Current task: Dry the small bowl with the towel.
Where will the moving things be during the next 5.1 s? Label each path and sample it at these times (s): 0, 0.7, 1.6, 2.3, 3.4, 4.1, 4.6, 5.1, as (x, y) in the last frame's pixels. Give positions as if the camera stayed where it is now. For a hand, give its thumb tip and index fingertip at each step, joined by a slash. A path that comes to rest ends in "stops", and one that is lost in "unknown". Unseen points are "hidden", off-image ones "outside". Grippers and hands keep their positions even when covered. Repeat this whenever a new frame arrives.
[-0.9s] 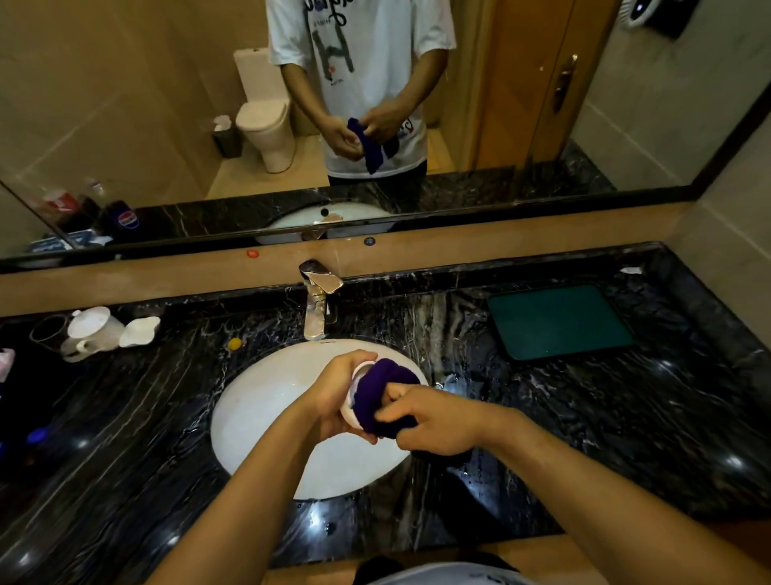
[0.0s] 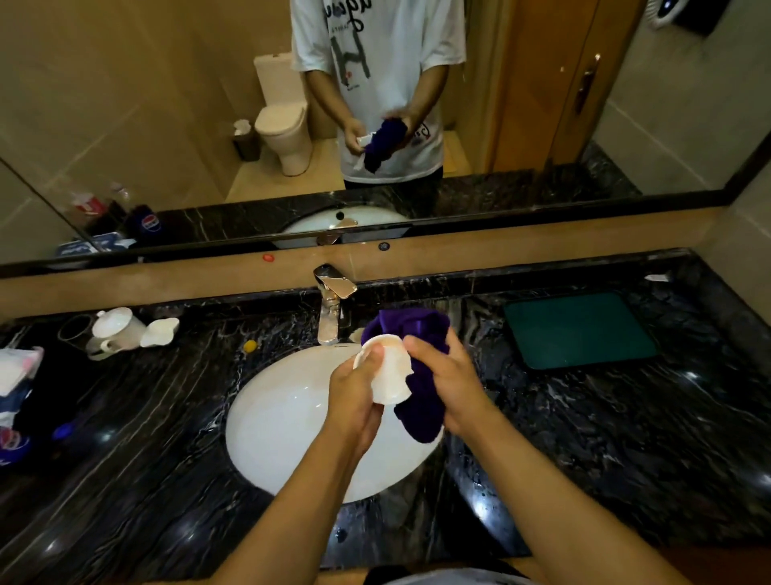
small white bowl: (385, 369) (380, 336) (389, 351) (369, 318) (389, 329) (366, 379) (373, 390) (394, 401)
purple towel: (418, 362) (420, 336) (416, 328) (409, 320) (429, 319) (383, 363) (407, 454) (438, 382)
left hand: (378, 349)/(387, 343) (361, 328)/(381, 332) (380, 323)/(385, 350) (371, 323)/(410, 338) (372, 328)/(400, 350) (370, 400)/(379, 374) (374, 380)/(381, 388) (393, 410)/(392, 395)
right hand: (400, 342)/(407, 325) (391, 339)/(413, 310) (385, 331)/(396, 295) (373, 333)/(400, 292) (400, 342)/(414, 299) (371, 373)/(375, 381) (374, 410)/(373, 410) (427, 392)/(439, 377)

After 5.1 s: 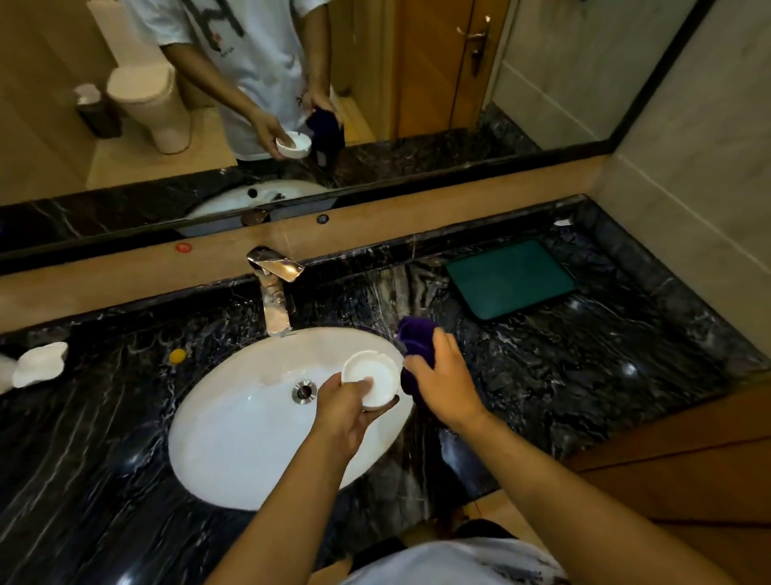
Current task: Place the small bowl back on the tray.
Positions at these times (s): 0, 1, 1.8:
small white bowl: (371, 378) (481, 275) (494, 275)
purple towel: (417, 347) (536, 242) (544, 251)
left hand: (372, 386)/(367, 372) (485, 280)/(473, 271) (484, 275)/(480, 273)
right hand: (408, 360)/(414, 343) (533, 265)/(541, 234) (512, 273)/(502, 266)

